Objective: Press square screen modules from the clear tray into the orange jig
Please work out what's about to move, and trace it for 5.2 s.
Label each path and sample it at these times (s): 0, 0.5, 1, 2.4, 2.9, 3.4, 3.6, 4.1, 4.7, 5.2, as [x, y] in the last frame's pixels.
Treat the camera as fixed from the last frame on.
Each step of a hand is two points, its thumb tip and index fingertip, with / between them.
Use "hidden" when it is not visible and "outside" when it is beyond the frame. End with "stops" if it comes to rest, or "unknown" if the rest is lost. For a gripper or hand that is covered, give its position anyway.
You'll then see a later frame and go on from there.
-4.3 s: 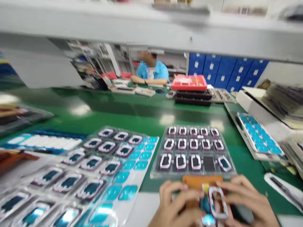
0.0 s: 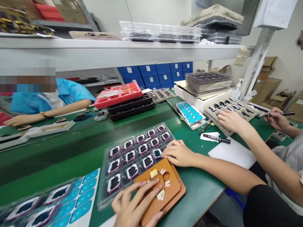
purple and white square module: [166, 136] [166, 136] [166, 136] [166, 136] [166, 136] [166, 136] [166, 136] [165, 138] [151, 150] [162, 168]
right hand: [164, 157]/[161, 158] [164, 158]/[161, 159] [166, 158]/[164, 159] [164, 155]/[158, 156] [166, 154]/[156, 157] [160, 146]/[156, 149] [167, 133]/[164, 132] [165, 139]/[163, 140] [154, 148]/[157, 142] [166, 165]/[166, 159]

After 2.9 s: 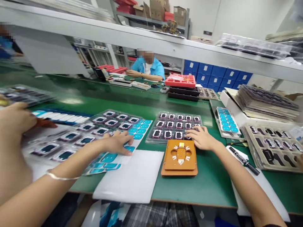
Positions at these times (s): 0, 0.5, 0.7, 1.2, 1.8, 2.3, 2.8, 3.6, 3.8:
purple and white square module: [197, 127] [197, 127] [197, 127] [196, 128] [188, 128] [189, 145] [189, 146] [179, 151] [180, 152]
left hand: [129, 152]/[128, 147] [129, 154]/[130, 148] [150, 142]/[156, 141] [177, 156]/[183, 159] [176, 158]/[181, 163] [175, 155]/[180, 160] [174, 154]/[181, 158] [179, 160]/[179, 147] [180, 162]/[180, 149]
right hand: [193, 140]/[185, 137] [192, 131]/[187, 132] [200, 125]/[198, 123] [196, 129]/[194, 129] [191, 129]/[192, 126] [194, 145]/[194, 142] [195, 149]/[195, 144] [181, 161]/[183, 154] [181, 163]/[185, 158]

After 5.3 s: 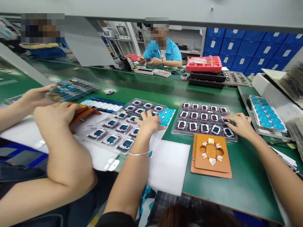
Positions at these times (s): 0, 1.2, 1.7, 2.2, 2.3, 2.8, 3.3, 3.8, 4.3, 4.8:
purple and white square module: [223, 110] [223, 110] [223, 110] [223, 110] [223, 110] [223, 112] [225, 112] [223, 122] [220, 146] [223, 144]
blue adhesive screen film: hidden hidden hidden [206, 146] [204, 147] [212, 153] stops
left hand: [166, 128]/[160, 124] [167, 130]/[160, 125] [179, 122]/[180, 112] [202, 141]/[210, 146] [202, 142]/[210, 147] [203, 150]/[213, 157] [202, 151]/[212, 157] [202, 152]/[212, 157] [203, 155]/[211, 157] [202, 151]/[212, 156]
right hand: [225, 122]/[223, 120] [228, 118]/[226, 114] unknown

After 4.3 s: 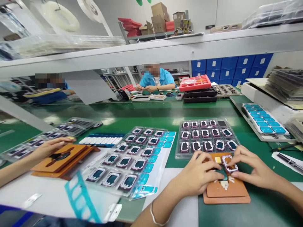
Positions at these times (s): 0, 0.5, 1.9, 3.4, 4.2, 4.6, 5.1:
purple and white square module: [230, 164] [231, 162] [224, 168] [253, 158] [226, 123] stops
blue adhesive screen film: [223, 175] [223, 174] [222, 171] [243, 159] hidden hidden hidden
left hand: [215, 176]/[223, 177] [213, 172]/[225, 175] [223, 182]/[218, 161] [197, 148]/[198, 146] [170, 144]/[165, 143] stops
right hand: [232, 170]/[231, 168] [233, 171]/[229, 163] [226, 182]/[224, 171] [254, 169]/[233, 148] [229, 126]/[226, 126] [227, 125]/[224, 125] [224, 126]/[222, 125]

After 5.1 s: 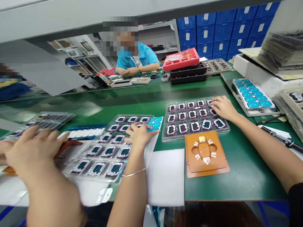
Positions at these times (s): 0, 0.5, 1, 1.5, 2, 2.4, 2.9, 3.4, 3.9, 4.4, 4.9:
purple and white square module: [203, 113] [203, 113] [204, 113] [204, 115] [201, 114] [211, 141] [211, 143] [204, 149] [207, 152] [209, 147] [210, 119]
blue adhesive screen film: hidden hidden [153, 129] [206, 153] [205, 151] [205, 152] [205, 153] [204, 150] [207, 152] [209, 147] [211, 118]
left hand: [158, 129]/[151, 130] [159, 130]/[151, 131] [153, 129]/[155, 128] [198, 150]/[202, 156] [195, 150]/[206, 153] [198, 152]/[206, 154] [194, 150]/[205, 152] [204, 160]/[201, 141] [210, 170]/[211, 139] [206, 154]/[206, 140] [192, 141]/[195, 130]
right hand: [212, 105]/[210, 105] [204, 113]/[201, 115] [205, 117]/[201, 116] [204, 118]/[201, 116] [203, 115]/[200, 112] [215, 148]/[212, 145] [217, 150]/[212, 142] [208, 157]/[205, 148] [207, 163]/[207, 142] [210, 160]/[208, 139] [210, 125]/[210, 114]

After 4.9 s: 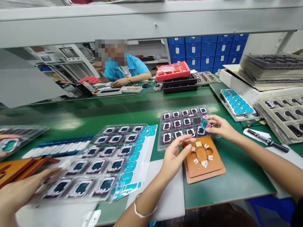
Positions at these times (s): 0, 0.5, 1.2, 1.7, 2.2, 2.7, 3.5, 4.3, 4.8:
purple and white square module: [205, 124] [196, 120] stops
purple and white square module: [190, 132] [190, 132] [190, 132] [190, 132] [190, 132] [192, 132] [200, 141] [208, 146] [202, 153]
blue adhesive screen film: hidden hidden hidden hidden [131, 174] [202, 153] stops
left hand: [191, 146]/[192, 136] [186, 140]/[182, 137] [152, 180]/[154, 167] [139, 181]/[139, 170] [133, 180]/[134, 177] [198, 151]/[205, 155] [192, 156]/[204, 159] [203, 166]/[204, 159] [200, 161]/[198, 148]
right hand: [204, 130]/[204, 121] [200, 122]/[196, 121] [200, 122]/[197, 121] [201, 121]/[197, 121] [199, 123]/[193, 124] [194, 137]/[189, 136] [205, 144]/[199, 141] [212, 152]/[209, 142] [207, 161]/[202, 149]

